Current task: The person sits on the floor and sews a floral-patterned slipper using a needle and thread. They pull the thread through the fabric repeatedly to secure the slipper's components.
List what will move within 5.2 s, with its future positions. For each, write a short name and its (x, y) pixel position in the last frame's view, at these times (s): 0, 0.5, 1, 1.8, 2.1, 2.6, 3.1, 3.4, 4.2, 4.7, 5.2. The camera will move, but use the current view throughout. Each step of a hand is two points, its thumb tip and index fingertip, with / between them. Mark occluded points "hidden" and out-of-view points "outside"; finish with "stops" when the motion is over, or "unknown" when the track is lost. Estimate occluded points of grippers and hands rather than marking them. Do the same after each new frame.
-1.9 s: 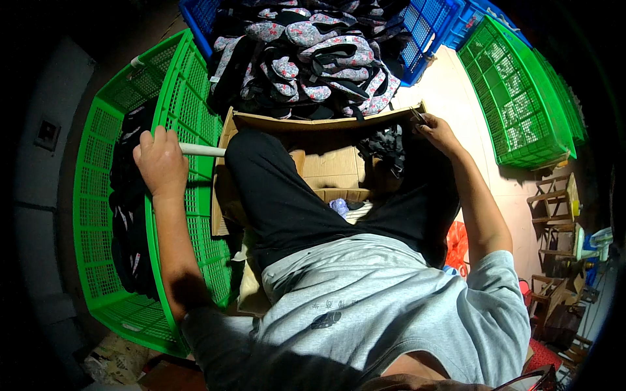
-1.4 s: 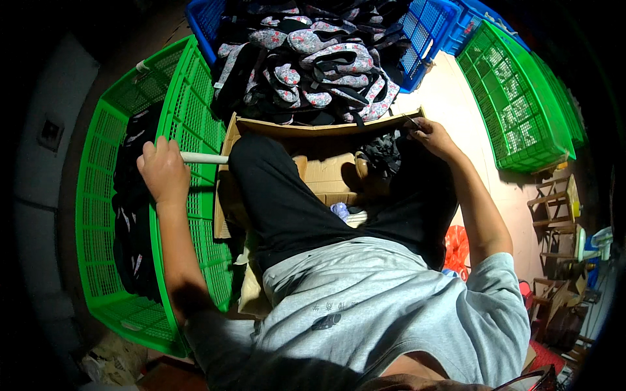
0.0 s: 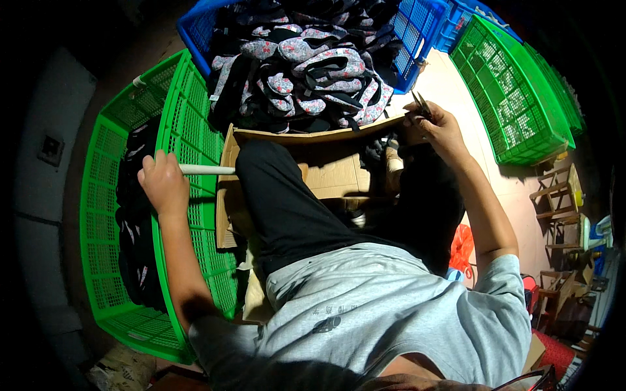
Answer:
white plastic pipe: (225, 170) (234, 167) (219, 185) (245, 158) (306, 152) (262, 151) (249, 164) (244, 173) (241, 178) (238, 190) (240, 191)
small thread snips: (422, 107) (409, 96) (387, 95) (386, 98) (385, 101) (382, 98) (380, 100) (380, 102) (378, 105) stops
left hand: (173, 167)/(173, 168) (169, 170)/(167, 169) (151, 182)/(150, 182) (183, 166)/(184, 164) (215, 163)/(216, 160) (207, 151)/(207, 150) (210, 172)/(208, 171) (229, 176)/(227, 174) (202, 190)/(202, 187) (229, 199)/(222, 194) (232, 199)/(226, 192)
right hand: (416, 119)/(407, 111) (402, 106)/(395, 99) (381, 106)/(375, 101) (381, 105)/(376, 104) (381, 110)/(377, 108) (380, 108)/(375, 108) (379, 110)/(376, 111) (379, 111)/(375, 111) stops

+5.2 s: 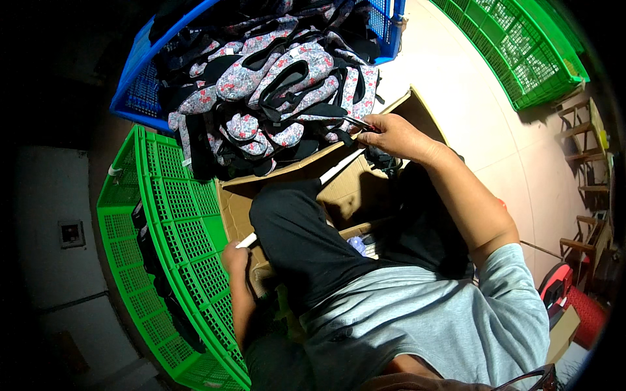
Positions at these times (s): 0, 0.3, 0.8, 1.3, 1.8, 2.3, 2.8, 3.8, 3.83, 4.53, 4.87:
white plastic pipe: (251, 239) (253, 243) (326, 176) (254, 246) (320, 176) (249, 230) (323, 174) (323, 178) (323, 179) (316, 175) (322, 174)
left hand: (247, 250)/(239, 244) (242, 262)/(236, 258) (259, 245)/(254, 243) (247, 264)/(241, 262) (261, 228)/(261, 233) (236, 252)/(226, 248) (262, 230)/(259, 232) (274, 257)/(269, 254) (274, 256)/(269, 253) (250, 245)/(249, 242) (247, 254)/(246, 253)

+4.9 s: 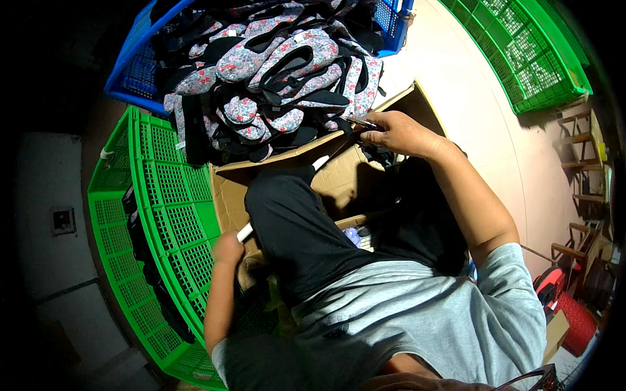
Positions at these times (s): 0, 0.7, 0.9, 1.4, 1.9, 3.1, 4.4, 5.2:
white plastic pipe: (319, 163) (248, 235) (318, 162) (308, 167) (314, 164) (308, 166) (367, 84) (309, 172)
small thread snips: (363, 123) (361, 124) (360, 125) (358, 126) (361, 127) (362, 128) (374, 107) (381, 132)
left hand: (239, 242)/(238, 241) (239, 246)/(237, 246) (241, 234)/(241, 234) (228, 232)/(223, 230) (248, 242)/(236, 241) (255, 212)/(255, 213) (297, 116)/(296, 86) (257, 213)/(254, 185)
right hand: (364, 137)/(362, 130) (363, 138)/(363, 130) (362, 139)/(362, 131) (361, 139)/(361, 131) (363, 140)/(362, 131) (366, 142)/(363, 133) (360, 111)/(348, 98) (379, 138)/(367, 132)

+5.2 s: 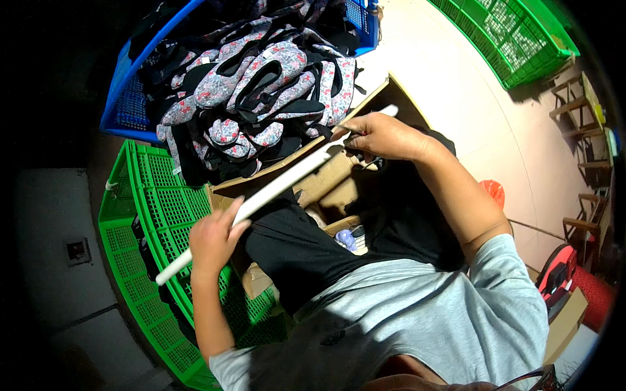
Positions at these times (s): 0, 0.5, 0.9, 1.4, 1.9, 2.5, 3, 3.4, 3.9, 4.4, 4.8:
white plastic pipe: (286, 181) (269, 203) (289, 197) (299, 188) (313, 166) (312, 186) (304, 195) (329, 187) (284, 200) (248, 202) (165, 125)
small thread snips: (350, 132) (356, 108) (365, 108) (365, 113) (356, 117) (364, 116) (360, 116) (366, 121) (356, 127) (364, 133) (414, 72)
left hand: (246, 224)/(239, 198) (272, 213)/(267, 197) (286, 206)/(288, 189) (301, 194)/(297, 181) (315, 167)/(308, 174) (313, 189)/(312, 180) (303, 201)/(303, 187) (323, 194)/(323, 184) (312, 185)/(311, 185) (279, 192)/(277, 186) (193, 181)/(184, 184)
right hand: (348, 138)/(336, 134) (351, 122)/(342, 116) (362, 120)/(352, 114) (362, 123)/(353, 117) (354, 126)/(345, 118) (362, 127)/(353, 121) (359, 130)/(353, 126) (363, 131)/(356, 128) (356, 140)/(348, 135) (362, 136)/(354, 128) (397, 77)/(390, 71)

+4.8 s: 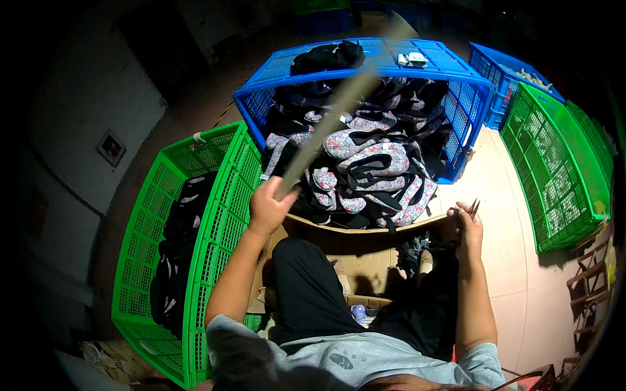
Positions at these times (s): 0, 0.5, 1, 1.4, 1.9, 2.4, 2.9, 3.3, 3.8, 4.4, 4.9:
white plastic pipe: (315, 145) (245, 204) (283, 224) (292, 225) (301, 232) (309, 238) (311, 230) (316, 235) (323, 243) stops
small thread snips: (473, 209) (473, 211) (473, 212) (472, 212) (469, 211) (460, 208) (454, 207) (445, 203) (432, 207) (420, 209) (425, 205)
floral slipper with black lining: (374, 161) (374, 161) (374, 161) (374, 161) (374, 161) (374, 161) (374, 161) (374, 161) (374, 161) (378, 160) (354, 179)
left hand: (297, 193)/(289, 190) (255, 189)/(255, 194) (267, 209)/(268, 215) (271, 207)/(277, 212) (275, 221)/(279, 223) (290, 226)/(290, 226) (291, 222)/(292, 226) (289, 220)/(291, 223) (315, 201)/(316, 200) (352, 164)/(347, 172) (328, 157)/(327, 163)
right hand: (461, 209)/(459, 203) (460, 213)/(458, 207) (460, 214)/(458, 208) (459, 215)/(457, 209) (455, 214)/(453, 208) (447, 213)/(446, 208) (442, 212)/(440, 207) (433, 208)/(430, 204) (421, 215)/(417, 210) (412, 214)/(406, 211) (416, 207)/(410, 207)

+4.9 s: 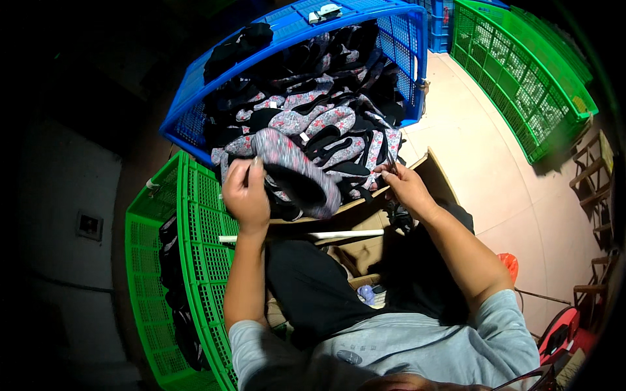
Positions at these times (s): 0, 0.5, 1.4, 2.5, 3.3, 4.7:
white plastic pipe: (313, 236) (313, 236) (313, 236) (307, 230) (279, 241) (295, 230)
small thread snips: (392, 165) (354, 204) (354, 264) (339, 267) (342, 270) (349, 267)
floral slipper with black lining: (296, 174) (268, 319) (322, 303) (332, 294) (334, 294) (339, 306)
left hand: (259, 163)/(261, 170) (240, 322)/(248, 327) (284, 249)/(287, 240) (283, 238)/(282, 233) (308, 262)/(308, 261) (289, 226)/(298, 233)
right hand: (383, 172)/(376, 174) (352, 212)/(346, 210) (347, 287)/(340, 264) (347, 283)/(337, 264) (351, 284)/(337, 264) (356, 283)/(338, 264)

